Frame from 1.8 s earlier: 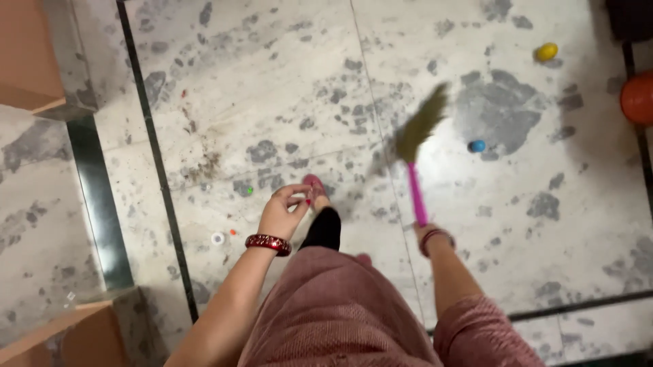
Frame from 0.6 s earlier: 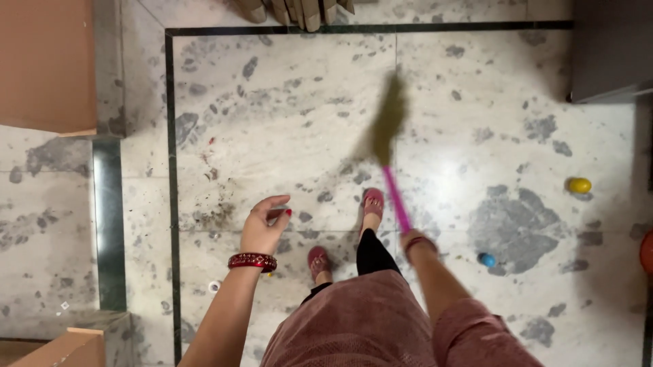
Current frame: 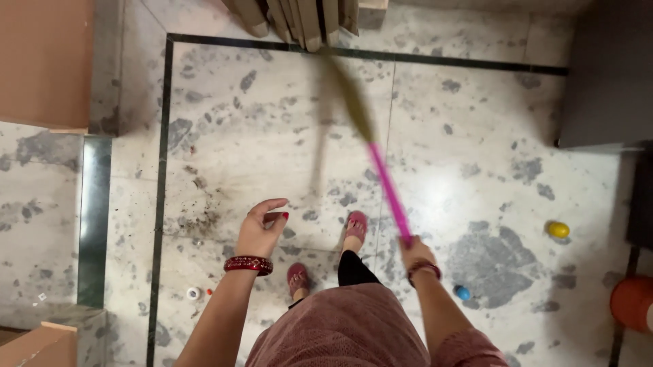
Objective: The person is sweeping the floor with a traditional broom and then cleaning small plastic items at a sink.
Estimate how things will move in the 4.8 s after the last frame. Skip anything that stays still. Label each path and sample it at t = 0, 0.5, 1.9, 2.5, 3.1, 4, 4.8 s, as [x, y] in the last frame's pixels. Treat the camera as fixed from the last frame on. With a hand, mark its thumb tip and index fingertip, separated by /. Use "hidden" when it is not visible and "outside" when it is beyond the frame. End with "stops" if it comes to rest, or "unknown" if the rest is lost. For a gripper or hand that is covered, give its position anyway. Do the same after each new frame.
grass broom with pink handle: [370, 143] [416, 100] [188, 5] [265, 5] [188, 78] outside [168, 98]
left hand: [285, 216]/[285, 203] [285, 191]/[284, 179] [140, 122]/[137, 114] [129, 81]/[128, 76] [114, 49]/[110, 45] [87, 40]/[85, 38] [94, 68]/[91, 68]
right hand: [399, 237]/[411, 242] [423, 161]/[428, 174] [239, 67]/[253, 85] [275, 57]/[278, 65] [245, 83]/[263, 84] [233, 24]/[247, 36] [226, 88]/[237, 83]

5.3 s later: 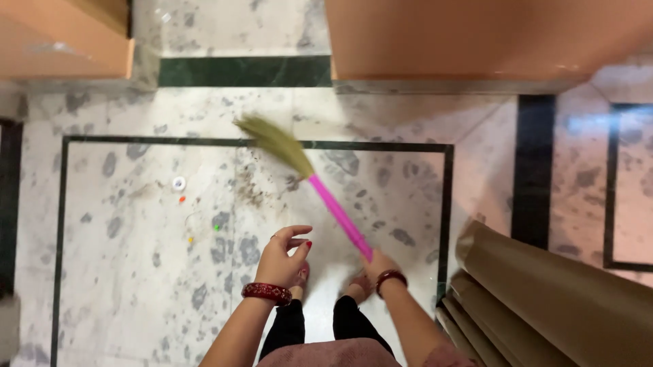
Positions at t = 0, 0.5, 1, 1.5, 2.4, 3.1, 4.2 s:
grass broom with pink handle: [311, 176] [323, 134] [259, 158] [220, 168] [198, 230] [404, 340] [313, 292]
left hand: [308, 245]/[310, 231] [267, 254]/[267, 240] [207, 279]/[208, 263] [139, 339]/[143, 319] outside/[105, 363] outside outside
right hand: [360, 255]/[370, 257] [345, 194]/[354, 199] [317, 224]/[331, 221] [297, 274]/[317, 281] [289, 355]/[307, 364] outside [326, 359]/[329, 348]

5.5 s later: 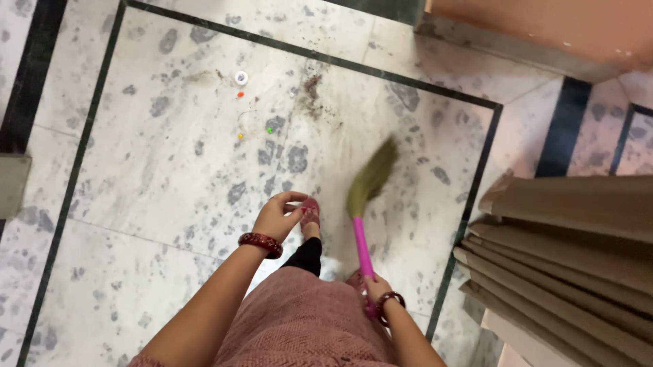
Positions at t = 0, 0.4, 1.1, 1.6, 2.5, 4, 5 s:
grass broom with pink handle: [357, 216] [324, 122] [356, 89] outside outside [413, 97] outside
pile of brown dirt: [311, 94] [309, 83] [311, 8] stops
left hand: [299, 211]/[304, 198] [264, 165]/[266, 154] [266, 97]/[264, 87] [353, 24]/[345, 20] [426, 114]/[408, 110] [491, 116]/[472, 119] [488, 64]/[469, 65]
right hand: [366, 275]/[362, 281] [340, 187]/[339, 187] [374, 135]/[371, 141] [447, 32]/[447, 17] outside [457, 68]/[470, 70] outside

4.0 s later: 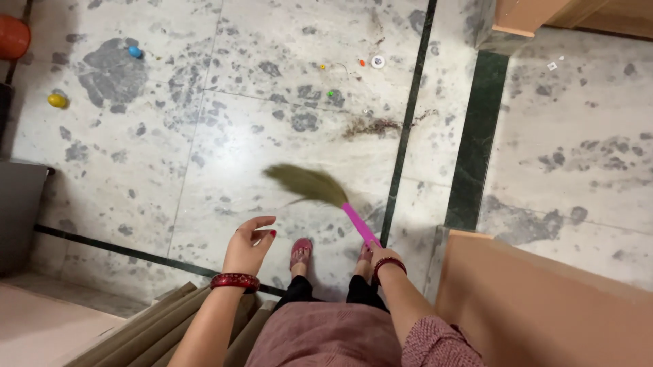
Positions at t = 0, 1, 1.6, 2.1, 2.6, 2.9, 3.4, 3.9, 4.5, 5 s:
grass broom with pink handle: [345, 204] [462, 150] [475, 175] [296, 218] [402, 202] [433, 167] [299, 165] [312, 120] [390, 121] [303, 128]
white round plastic piece: [377, 62] [377, 62] [377, 62] [377, 62] [377, 62] [377, 62] [377, 62] [377, 62] [443, 60] [477, 73]
small orange plastic piece: [362, 63] [362, 63] [362, 63] [362, 63] [362, 63] [362, 63] [362, 63] [362, 63] [438, 71] [467, 83]
small yellow plastic piece: [322, 67] [322, 67] [322, 67] [322, 67] [322, 67] [322, 67] [322, 67] [322, 67] [437, 39] [461, 44]
left hand: [272, 233]/[273, 219] [320, 228]/[323, 213] [304, 222]/[309, 208] [270, 231]/[274, 217] [281, 233]/[281, 220] [293, 230]/[293, 216] [247, 196]/[250, 181] [193, 156]/[197, 146] [214, 153]/[219, 143] [237, 152]/[241, 140]
right hand: [371, 241]/[375, 258] [452, 216]/[453, 216] [454, 266]/[451, 283] [362, 262]/[364, 270] [436, 260]/[437, 260] [445, 241]/[455, 251] [355, 221]/[346, 200] [333, 174]/[329, 163] [366, 166]/[374, 162] [315, 204]/[320, 190]

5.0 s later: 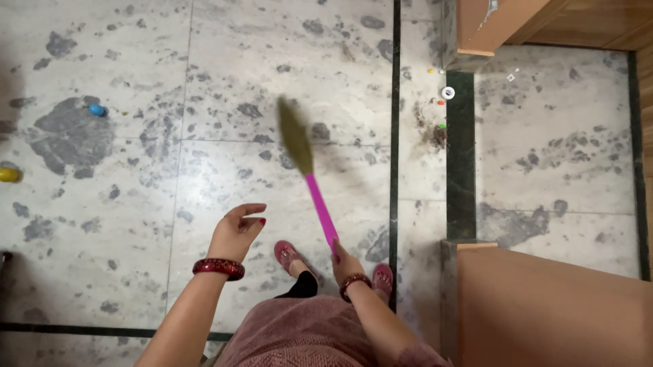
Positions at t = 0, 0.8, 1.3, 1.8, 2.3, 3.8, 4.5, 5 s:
grass broom with pink handle: [309, 175] [332, 144] [222, 183] [270, 88] [374, 86] outside [378, 10] outside
left hand: [262, 223]/[263, 208] [191, 221]/[192, 208] [151, 208]/[152, 196] [152, 121]/[154, 115] [188, 27]/[193, 24] outside outside outside
right hand: [335, 252]/[336, 236] [353, 226]/[360, 208] [264, 200]/[276, 210] [300, 132]/[301, 129] [362, 129]/[370, 128] [270, 25]/[276, 23] [345, 41]/[352, 50] outside

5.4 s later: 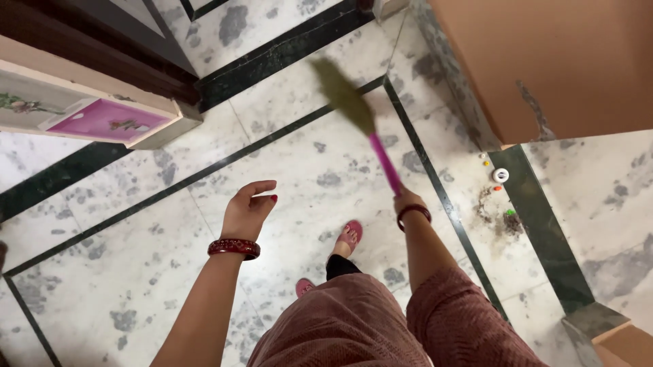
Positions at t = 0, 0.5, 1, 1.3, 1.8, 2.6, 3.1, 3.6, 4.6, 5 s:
grass broom with pink handle: [372, 136] [406, 137] [303, 125] [330, 75] [394, 88] [435, 187] [474, 231] [487, 213] [447, 271] [494, 295]
white round plastic piece: [501, 175] [501, 175] [501, 175] [501, 175] [501, 175] [501, 175] [532, 188] [592, 289] stops
small orange plastic piece: [497, 189] [497, 189] [497, 189] [497, 189] [497, 189] [497, 189] [520, 195] [592, 285] stops
small yellow plastic piece: [486, 163] [486, 163] [486, 163] [486, 163] [486, 163] [486, 163] [528, 173] [560, 193] stops
pile of brown dirt: [508, 222] [508, 222] [508, 222] [508, 222] [508, 222] [508, 222] [508, 222] [508, 222] [508, 222] [520, 234]
left hand: [273, 199]/[273, 186] [278, 184]/[278, 171] [277, 121]/[281, 108] [248, 84]/[252, 73] [265, 67]/[272, 58] [313, 96]/[321, 87] [367, 158]/[375, 147] [380, 187]/[387, 177] [443, 249]/[447, 236] [440, 256]/[443, 243]
right hand: [395, 198]/[397, 188] [399, 235]/[412, 219] [349, 178]/[349, 173] [354, 132]/[355, 125] [385, 149]/[396, 143] [397, 231]/[407, 230] [414, 278]/[428, 278] [445, 246]/[451, 242] [395, 324]/[407, 317] [442, 327]/[450, 325]

